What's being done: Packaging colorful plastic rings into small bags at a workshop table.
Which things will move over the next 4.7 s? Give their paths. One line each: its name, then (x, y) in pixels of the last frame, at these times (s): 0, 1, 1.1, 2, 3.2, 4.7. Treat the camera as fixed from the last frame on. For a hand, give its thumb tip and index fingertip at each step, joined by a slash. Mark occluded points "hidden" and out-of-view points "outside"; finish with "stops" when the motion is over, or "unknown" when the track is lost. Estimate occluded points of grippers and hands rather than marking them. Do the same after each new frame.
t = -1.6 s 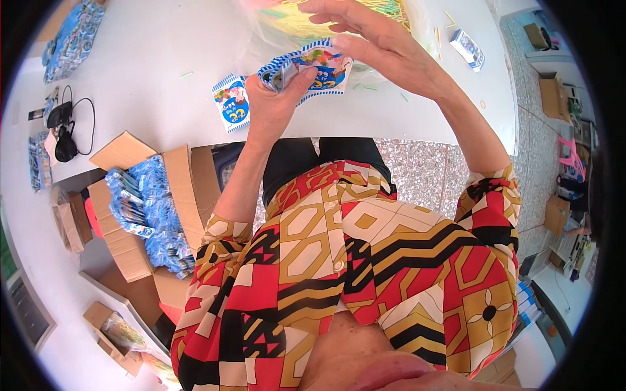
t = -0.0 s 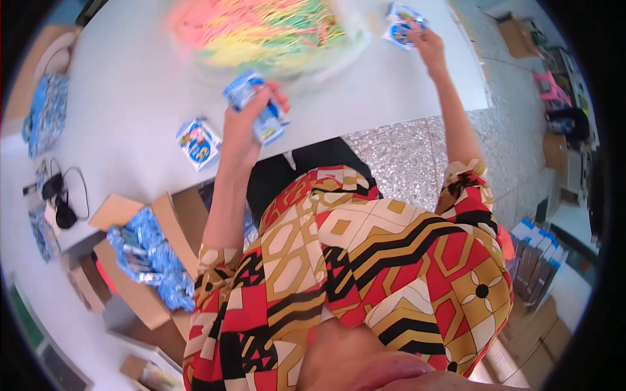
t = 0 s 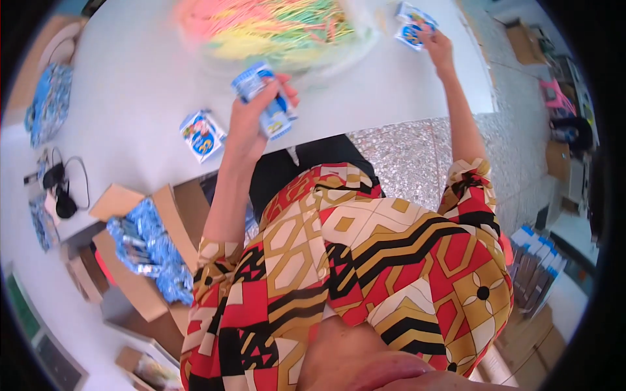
stack of blue and white empty bags: (264, 99) (247, 85) (247, 84) (244, 86) (240, 94) (248, 117)
left hand: (264, 89)/(271, 85) (266, 84)/(264, 82) (266, 83)/(263, 81) (266, 87)/(263, 74) (265, 89)/(263, 78) (275, 112)/(270, 107)
right hand: (410, 33)/(412, 32) (253, 87)/(261, 66) (253, 82)/(263, 63) (262, 78)/(262, 72) (279, 74)/(279, 77) (284, 102)/(273, 99)

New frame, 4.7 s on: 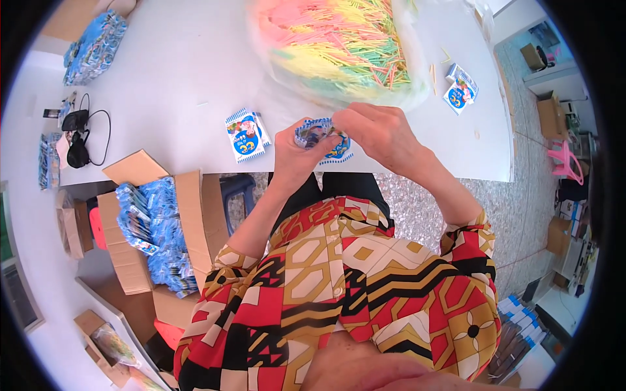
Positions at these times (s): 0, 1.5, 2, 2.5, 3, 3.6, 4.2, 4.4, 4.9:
stack of blue and white empty bags: (309, 135) (299, 110) (304, 108) (312, 113) (308, 113) (302, 107) (311, 113) (314, 113) (315, 108)
small blue and white printed bag: (335, 144) (338, 119) (339, 116) (348, 121) (350, 121) (335, 120) (342, 129) stops
bunch of yellow plastic sticks: hidden hidden hidden (389, 70) (385, 72) (388, 84) (370, 83) (363, 88) (352, 92)
left hand: (335, 139)/(331, 133) (334, 119)/(328, 103) (331, 117)/(324, 105) (343, 122)/(337, 110) (342, 120)/(337, 108) (335, 115)/(330, 103) (343, 118)/(336, 110) (346, 120)/(338, 111) (349, 118)/(341, 107)
right hand: (348, 132)/(341, 127) (372, 4)/outside (376, 18)/(374, 21) (376, 77)/(371, 68) (382, 80)/(375, 75) (390, 83)/(378, 79) (364, 86)/(359, 80) (357, 91)/(353, 87) (350, 98)/(345, 70)

